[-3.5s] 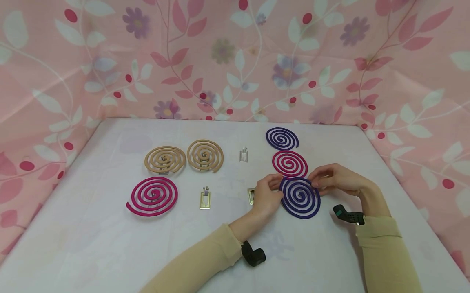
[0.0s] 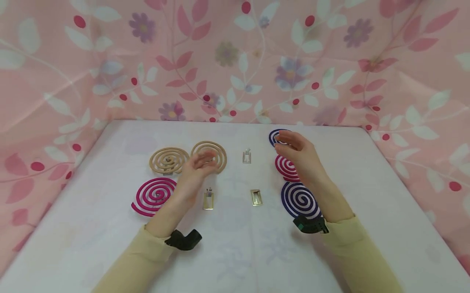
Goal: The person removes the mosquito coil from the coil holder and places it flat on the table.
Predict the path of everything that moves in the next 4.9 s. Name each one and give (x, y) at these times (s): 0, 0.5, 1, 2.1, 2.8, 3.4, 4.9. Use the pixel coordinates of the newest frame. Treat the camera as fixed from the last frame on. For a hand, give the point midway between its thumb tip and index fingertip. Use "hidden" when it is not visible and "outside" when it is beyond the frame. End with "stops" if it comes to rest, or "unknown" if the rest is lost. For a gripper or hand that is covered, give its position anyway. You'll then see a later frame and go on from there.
left hand: (212, 160) (181, 151) (179, 151) (186, 153) (188, 155) stops
right hand: (277, 139) (245, 127) (232, 137) (224, 152) (223, 154) (223, 153) (226, 148)

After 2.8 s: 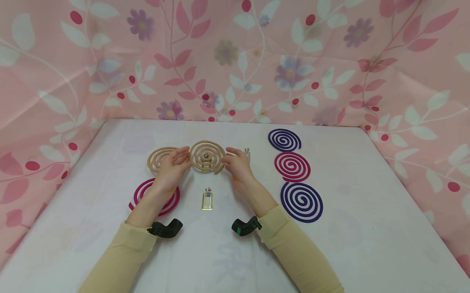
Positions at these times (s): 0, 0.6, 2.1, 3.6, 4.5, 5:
tan mosquito coil: (207, 156) (207, 155) (210, 150) (261, 139) (306, 129) (313, 128)
left hand: (187, 155) (186, 154) (189, 152) (245, 141) (291, 129) (298, 130)
right hand: (222, 154) (222, 153) (225, 148) (279, 138) (325, 127) (332, 126)

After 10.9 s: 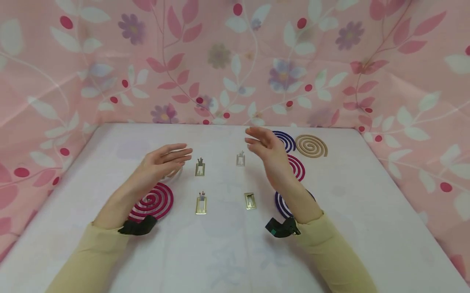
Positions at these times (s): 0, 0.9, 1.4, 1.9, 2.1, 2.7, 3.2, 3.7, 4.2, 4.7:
magenta mosquito coil: (149, 202) (149, 202) (149, 202) (150, 202) (150, 202) (150, 202) (148, 200) (148, 199) (152, 181) (165, 166)
left hand: (182, 154) (120, 182) (126, 188) (129, 191) (130, 191) (132, 191) (130, 190) (129, 188) (127, 173) (139, 160)
right hand: (248, 136) (175, 173) (166, 191) (163, 197) (163, 199) (166, 200) (165, 200) (165, 198) (171, 181) (187, 163)

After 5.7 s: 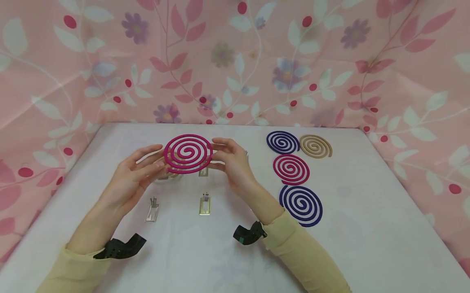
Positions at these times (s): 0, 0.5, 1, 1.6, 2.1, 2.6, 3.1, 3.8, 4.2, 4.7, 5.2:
magenta mosquito coil: (188, 153) (192, 154) (220, 155) (251, 154) (278, 148) (300, 145) (320, 144) (328, 148) (329, 152) (329, 158) (329, 163)
left hand: (158, 154) (165, 155) (195, 156) (228, 151) (255, 143) (278, 142) (297, 141) (309, 146) (312, 151) (312, 158) (314, 164)
right hand: (210, 145) (215, 145) (243, 147) (273, 147) (297, 142) (319, 137) (340, 135) (347, 140) (347, 145) (347, 149) (347, 154)

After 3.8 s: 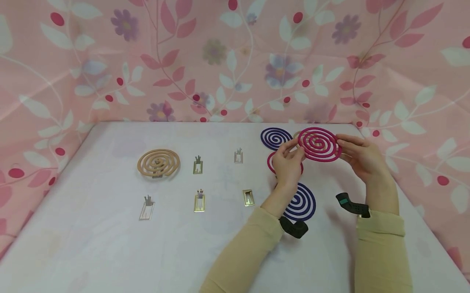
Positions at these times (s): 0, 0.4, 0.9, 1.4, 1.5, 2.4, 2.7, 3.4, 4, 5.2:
magenta mosquito coil: (319, 144) (321, 148) (321, 153) (321, 159) (321, 160) (321, 164) stops
left hand: (301, 142) (304, 147) (305, 154) (306, 160) (307, 161) (309, 165) (310, 166) (313, 168) (315, 168) (297, 149)
right hand: (338, 136) (339, 140) (339, 145) (339, 150) (339, 151) (337, 156) (339, 159) (342, 157) (340, 156) (341, 135)

